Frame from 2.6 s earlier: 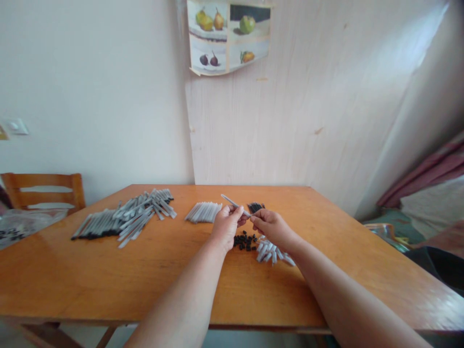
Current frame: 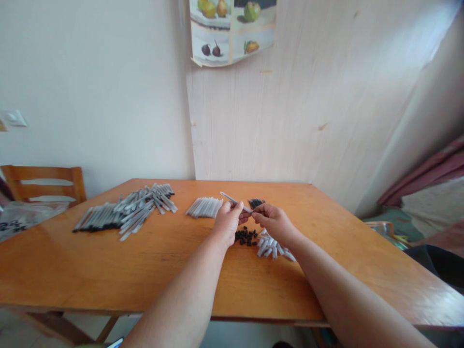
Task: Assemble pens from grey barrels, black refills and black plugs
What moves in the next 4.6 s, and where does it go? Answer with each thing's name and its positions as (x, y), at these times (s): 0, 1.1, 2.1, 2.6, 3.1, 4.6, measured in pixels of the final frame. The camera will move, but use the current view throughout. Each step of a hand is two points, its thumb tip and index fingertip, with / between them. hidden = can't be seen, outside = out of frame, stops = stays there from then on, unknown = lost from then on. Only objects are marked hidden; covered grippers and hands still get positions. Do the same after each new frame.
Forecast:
grey pen barrel: (234, 201) (230, 206) (228, 205) (229, 203) (226, 202) (218, 203)
small black plug: (252, 213) (251, 215) (254, 229) hidden hidden hidden
black pen refill: hidden hidden hidden hidden (246, 208) (268, 209)
left hand: (245, 202)/(242, 206) (236, 199)/(234, 205) (234, 200)/(234, 205) (238, 202)/(237, 206) (234, 200)/(233, 204) (223, 199)/(222, 202)
right hand: (253, 214)/(254, 216) (253, 218)/(253, 220) (256, 228)/(260, 235) (255, 218)/(255, 224) (258, 213)/(257, 217) (272, 213)/(275, 216)

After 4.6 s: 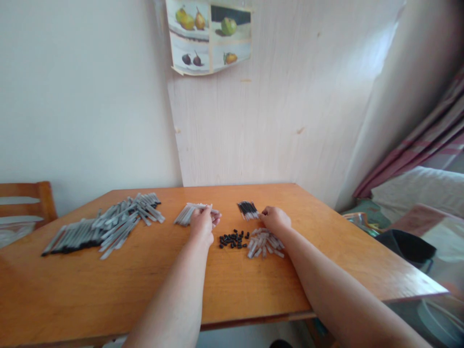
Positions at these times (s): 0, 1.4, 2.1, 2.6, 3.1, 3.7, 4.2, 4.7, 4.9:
right hand: (260, 215)/(263, 217) (263, 207)/(265, 211) (262, 206)/(264, 213) (261, 207)/(263, 213) (261, 207)/(263, 213) (261, 207)/(263, 213) (261, 205)/(263, 212) (273, 190)/(265, 205) (275, 188)/(255, 204)

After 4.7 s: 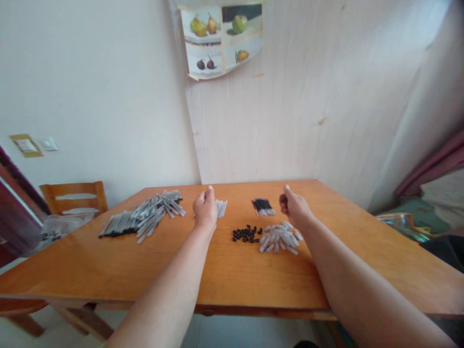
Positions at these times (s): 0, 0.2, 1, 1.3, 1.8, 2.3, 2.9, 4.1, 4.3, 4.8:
right hand: (287, 185)/(278, 201) (288, 184)/(267, 200) (283, 186)/(255, 197) (271, 192)/(244, 204) (264, 197)/(239, 210) (261, 199)/(240, 212) (255, 210)/(256, 225) (284, 199)/(285, 200) (287, 196)/(287, 197) (292, 197)/(292, 199)

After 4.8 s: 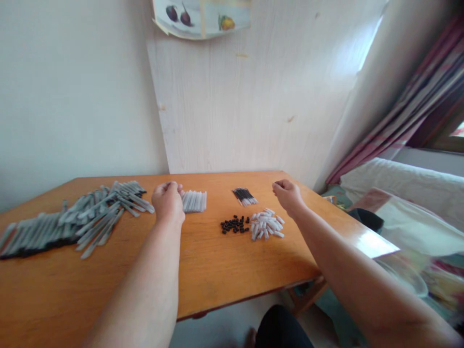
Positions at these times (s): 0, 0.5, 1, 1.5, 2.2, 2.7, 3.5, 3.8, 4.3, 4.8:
grey pen barrel: (204, 201) (204, 201) (204, 201) (204, 201) (217, 198) (217, 190) stops
left hand: (176, 183)/(176, 183) (174, 187)/(174, 186) stops
right hand: (275, 186)/(273, 188) (272, 197)/(271, 200) (224, 199)/(221, 200) (211, 205)/(207, 203) (216, 206)/(221, 204) (225, 196)/(227, 198) (248, 185)/(249, 188) (252, 199)/(252, 201) (251, 205)/(252, 205) (253, 194)/(253, 197)

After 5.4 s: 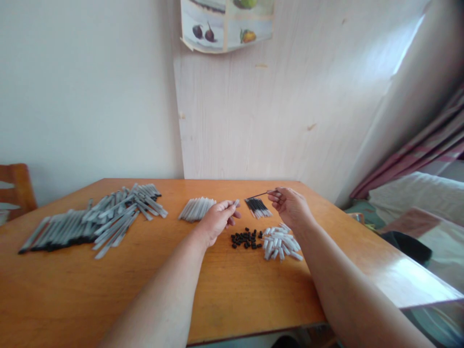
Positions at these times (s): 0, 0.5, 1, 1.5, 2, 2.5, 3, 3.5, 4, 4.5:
grey pen barrel: (232, 206) (234, 212) (235, 217) (235, 222) stops
black pen refill: (261, 194) (265, 195) (261, 199) (259, 203) (255, 204) (248, 211) (243, 216) (241, 216) (242, 216) hidden
left hand: (237, 206)/(240, 208) (241, 210)/(244, 212) (243, 215)/(246, 217) (246, 218)/(248, 222) (245, 219)/(247, 220) stops
right hand: (278, 189)/(278, 191) (278, 188)/(280, 191) (275, 189)/(277, 192) (274, 189)/(274, 192) (269, 191)/(269, 194) (257, 199)/(257, 203) (249, 208)/(248, 212) (254, 207)/(249, 207) (253, 209)/(248, 209) (256, 208)/(253, 208)

